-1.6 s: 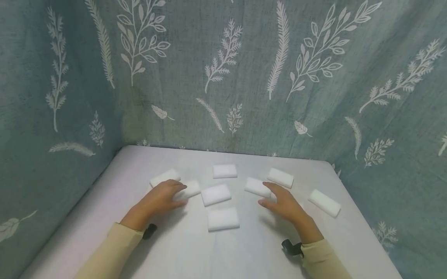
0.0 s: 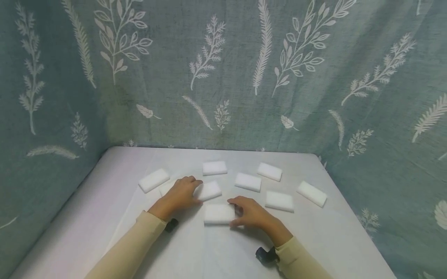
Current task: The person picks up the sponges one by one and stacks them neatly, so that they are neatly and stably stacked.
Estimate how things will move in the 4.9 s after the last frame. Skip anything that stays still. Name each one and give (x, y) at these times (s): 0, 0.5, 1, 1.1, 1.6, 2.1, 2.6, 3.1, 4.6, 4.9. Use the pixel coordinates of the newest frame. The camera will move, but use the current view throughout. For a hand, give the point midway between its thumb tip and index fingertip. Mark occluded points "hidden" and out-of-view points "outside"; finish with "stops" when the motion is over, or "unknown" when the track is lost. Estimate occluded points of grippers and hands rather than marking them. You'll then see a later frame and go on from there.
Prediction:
white rectangular sponge: (219, 215) (227, 213) (228, 214) (228, 216) (228, 221) stops
white rectangular sponge: (208, 191) (210, 191) (215, 198) (217, 201) (225, 207) (227, 209) stops
left hand: (196, 192) (197, 192) (204, 199) (205, 201) (214, 206) (216, 208) (216, 208) (215, 208) (183, 194) (174, 191)
right hand: (223, 212) (230, 210) stops

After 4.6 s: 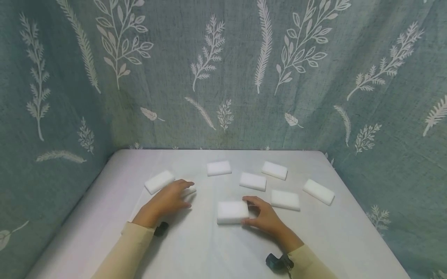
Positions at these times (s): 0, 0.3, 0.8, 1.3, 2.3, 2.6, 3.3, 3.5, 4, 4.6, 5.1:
white rectangular sponge: (186, 188) (186, 188) (182, 189) (183, 189) (189, 190) (191, 192) (199, 193) (203, 193) (213, 198) (226, 203) (232, 206)
left hand: (187, 194) (178, 192) (172, 190) (172, 192) (178, 192) (181, 193) (188, 196) (192, 196) (202, 200) (215, 205) (221, 205)

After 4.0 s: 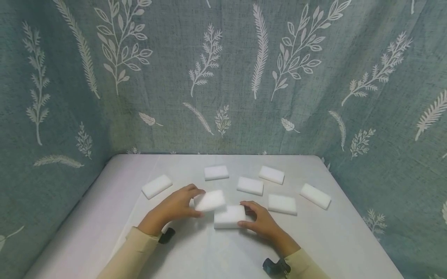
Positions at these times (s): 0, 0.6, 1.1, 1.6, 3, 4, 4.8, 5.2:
white rectangular sponge: (210, 201) (223, 207) (229, 210) stops
left hand: (199, 204) (212, 209) (218, 209) (219, 210) (216, 211) (186, 194) (160, 188) (150, 187)

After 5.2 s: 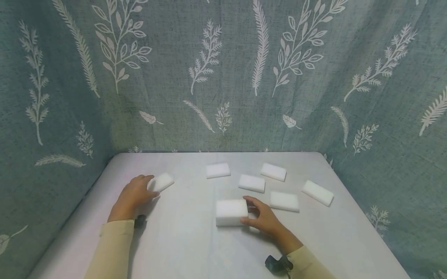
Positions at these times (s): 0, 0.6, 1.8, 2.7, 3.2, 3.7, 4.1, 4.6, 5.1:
white rectangular sponge: (161, 183) (159, 184) (181, 177) (206, 190) (211, 193) (220, 198) (227, 200) (232, 204) (232, 206)
left hand: (152, 185) (148, 187) (170, 181) (193, 192) (198, 195) (207, 199) (213, 201) (218, 204) (219, 206)

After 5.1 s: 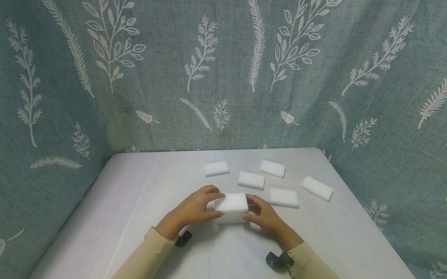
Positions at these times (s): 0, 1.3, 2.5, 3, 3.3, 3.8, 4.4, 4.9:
white rectangular sponge: (217, 168) (217, 168) (217, 168) (217, 168) (217, 168) (216, 168) (216, 174) (218, 178)
left hand: (218, 204) (208, 182) (206, 166) (207, 167) (206, 168) (203, 168) (204, 174) (206, 177)

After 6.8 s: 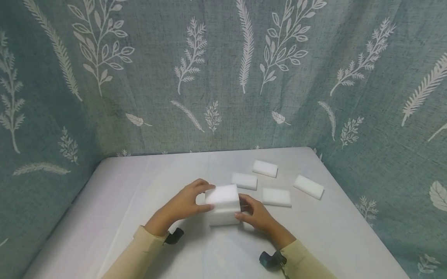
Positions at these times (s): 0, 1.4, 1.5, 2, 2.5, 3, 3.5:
right hand: (230, 204) (229, 204) (229, 204) (230, 204) (229, 204) (239, 206) (260, 197)

